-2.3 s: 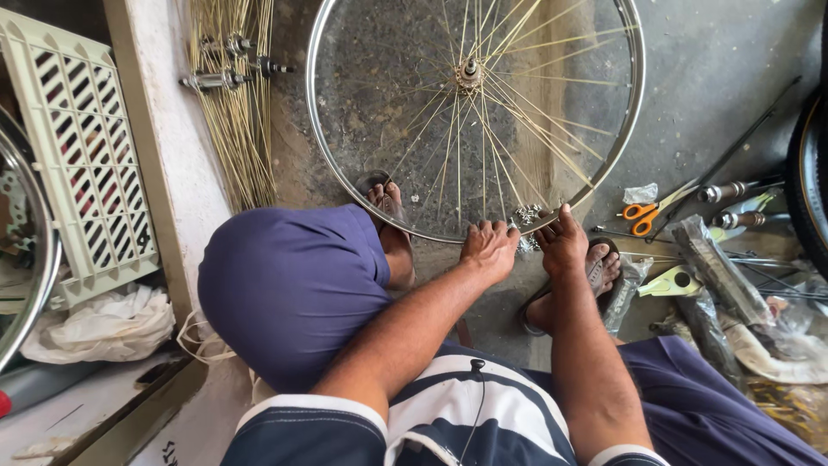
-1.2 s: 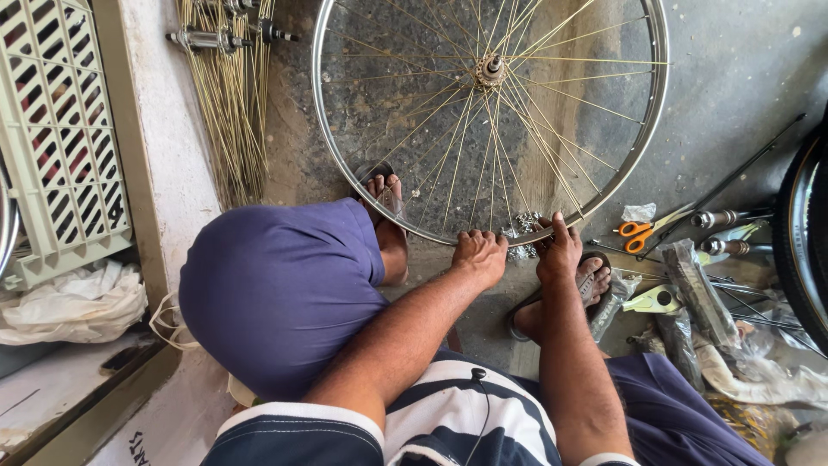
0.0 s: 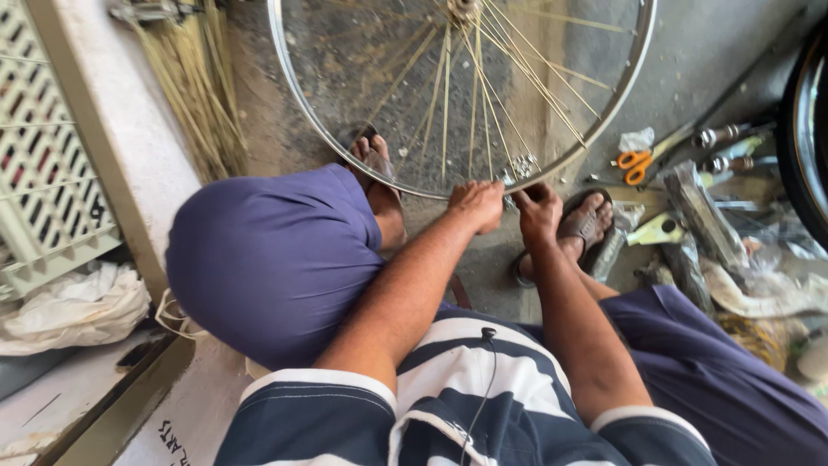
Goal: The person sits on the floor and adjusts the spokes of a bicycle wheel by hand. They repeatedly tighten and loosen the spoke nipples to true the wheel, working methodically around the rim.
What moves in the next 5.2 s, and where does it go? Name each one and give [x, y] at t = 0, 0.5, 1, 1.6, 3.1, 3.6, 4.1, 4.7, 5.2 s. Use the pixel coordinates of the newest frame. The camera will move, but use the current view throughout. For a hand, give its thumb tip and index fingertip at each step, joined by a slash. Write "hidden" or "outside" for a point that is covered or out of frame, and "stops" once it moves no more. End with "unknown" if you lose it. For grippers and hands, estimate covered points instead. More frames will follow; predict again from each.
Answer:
silver bicycle wheel with gold spokes: [462, 12] outside [463, 2] outside [464, 6] [465, 7] [464, 3] [458, 8] [461, 29]
left hand: [488, 211]/[494, 192] [480, 213]/[489, 187] [477, 203]/[481, 179] [473, 217]/[484, 185] [478, 218]/[484, 188] [476, 218]/[481, 190] [479, 214]/[483, 185] [472, 218]/[478, 195] [474, 159]/[470, 147]

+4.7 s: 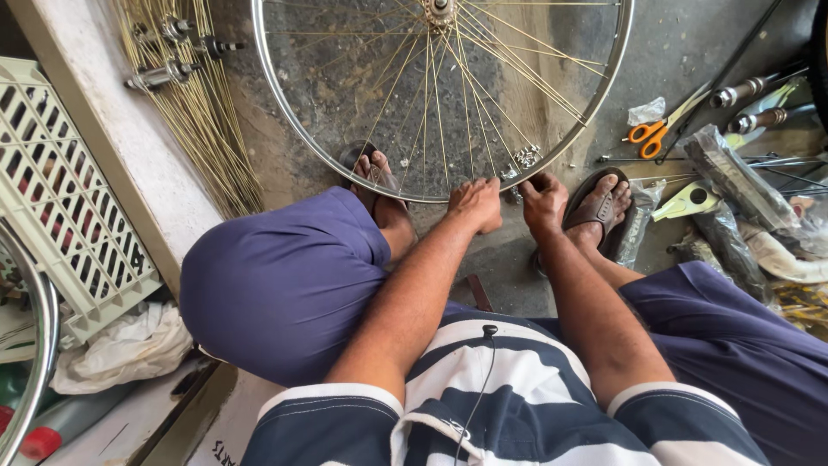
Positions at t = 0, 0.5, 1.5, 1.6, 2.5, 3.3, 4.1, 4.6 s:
silver bicycle wheel with gold spokes: [440, 12] [446, 32] [442, 18] stops
left hand: [486, 214]/[488, 190] [479, 156]/[473, 145] [471, 207]/[466, 200] [470, 209]/[470, 199] [470, 204]/[472, 197] [470, 208]/[473, 194] [468, 213]/[470, 195] [474, 199]/[477, 195]

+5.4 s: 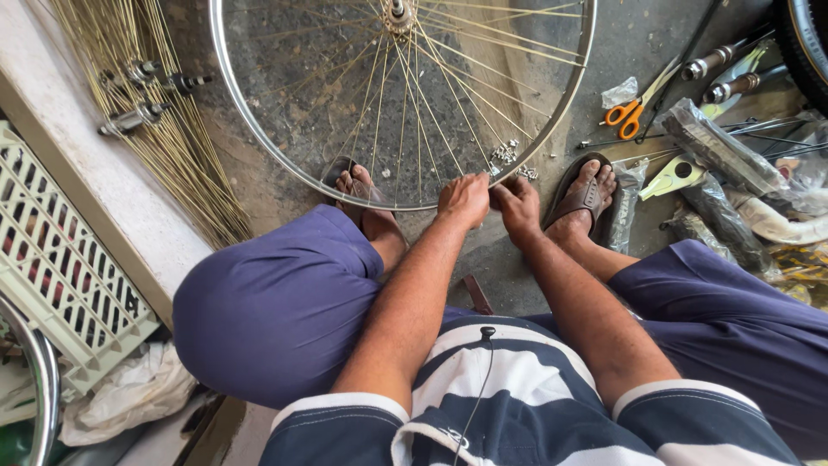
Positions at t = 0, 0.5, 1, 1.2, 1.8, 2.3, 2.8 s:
left hand: [476, 191]/[477, 192] [473, 198]/[475, 191] [473, 194]/[477, 188] [476, 194]/[478, 188] [471, 180]/[475, 172] [457, 190]/[456, 193] [464, 188]/[462, 192]
right hand: [496, 185]/[496, 183] [501, 181]/[491, 180] [504, 183]/[501, 178] [498, 187]/[502, 181] [520, 158]/[514, 158] [526, 165]/[523, 161] [512, 172]/[515, 166]

